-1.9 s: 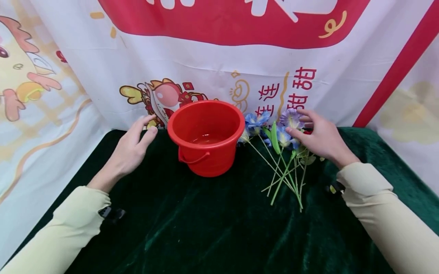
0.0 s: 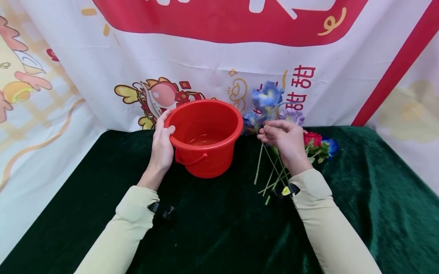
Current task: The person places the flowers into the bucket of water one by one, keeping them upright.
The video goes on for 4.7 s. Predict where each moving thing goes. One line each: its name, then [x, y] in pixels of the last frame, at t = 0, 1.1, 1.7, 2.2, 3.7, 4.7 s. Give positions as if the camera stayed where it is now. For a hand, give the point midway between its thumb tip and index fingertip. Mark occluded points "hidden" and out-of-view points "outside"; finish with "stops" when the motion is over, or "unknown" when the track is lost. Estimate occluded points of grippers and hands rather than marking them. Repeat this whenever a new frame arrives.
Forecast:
blue iris flower: [268, 105] [289, 104] [296, 103] [270, 75] [191, 100] [191, 100]
right hand: [260, 125] [275, 116] [279, 106] [251, 92] [208, 112] [263, 128]

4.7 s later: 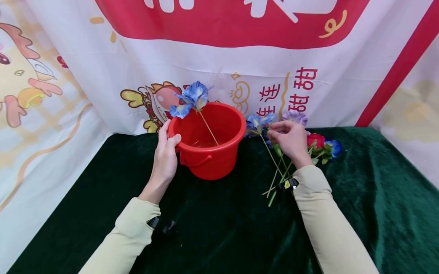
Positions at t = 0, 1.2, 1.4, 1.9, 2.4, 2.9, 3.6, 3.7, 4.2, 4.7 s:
blue iris flower: [259, 126] [261, 118] [261, 115] [261, 107] [270, 98] [272, 98] [280, 95] [282, 93] [275, 67] [219, 74]
right hand: [265, 129] [260, 136] [260, 134] [261, 127] [266, 121] [265, 119] [267, 113] [266, 109] [252, 87] [216, 103]

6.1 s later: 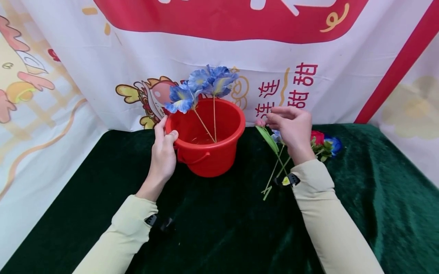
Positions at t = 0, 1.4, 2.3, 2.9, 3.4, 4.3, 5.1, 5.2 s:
pink tulip: [274, 145] [268, 147] [262, 130] [258, 132] [257, 132] [258, 124] [260, 79] [254, 77]
right hand: [265, 110] [266, 149] [261, 129] [259, 131] [259, 131] [257, 121] [257, 78] [250, 77]

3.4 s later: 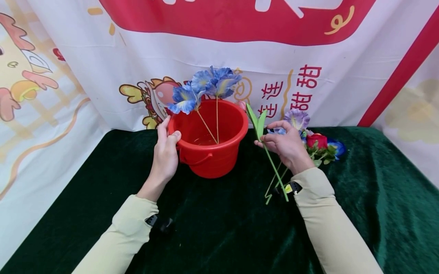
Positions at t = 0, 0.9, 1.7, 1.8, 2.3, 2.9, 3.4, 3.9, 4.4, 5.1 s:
pink tulip: [260, 134] [262, 126] [265, 81] [259, 79] [230, 98] [227, 109] stops
blue iris flower: [279, 133] [279, 133] [279, 133] [279, 133] [279, 133] [279, 133] [279, 133] [279, 133] [279, 133] [288, 133]
right hand: [262, 132] [260, 122] [260, 80] [253, 79] [227, 101] [238, 104] [277, 117] [285, 124] [282, 134] [277, 147]

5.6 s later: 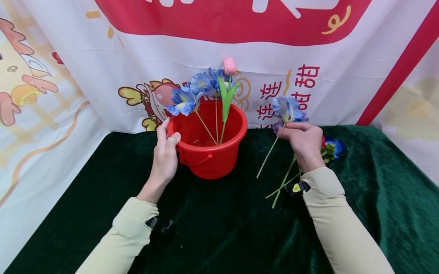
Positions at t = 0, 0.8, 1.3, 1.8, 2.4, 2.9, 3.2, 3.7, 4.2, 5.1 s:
blue iris flower: [287, 114] [276, 107] [289, 89] [270, 66] [238, 81] [243, 90] stops
right hand: [277, 128] [271, 119] [277, 104] [254, 84] [232, 100] [236, 106] [242, 108] [262, 111] [292, 117] [297, 130]

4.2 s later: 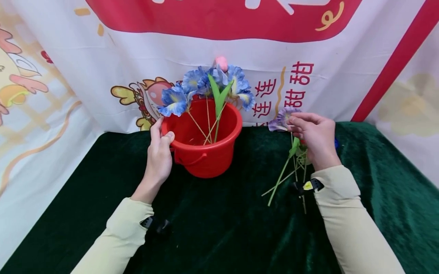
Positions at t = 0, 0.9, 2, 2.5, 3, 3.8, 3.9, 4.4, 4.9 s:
orange-yellow tulip: [294, 150] [294, 150] [293, 145] [292, 129] [300, 127] [288, 99] [283, 88] [252, 80] [233, 92]
right hand: [287, 114] [292, 128] [287, 152] [290, 129] [297, 127] [284, 98] [279, 88] [247, 85] [230, 99]

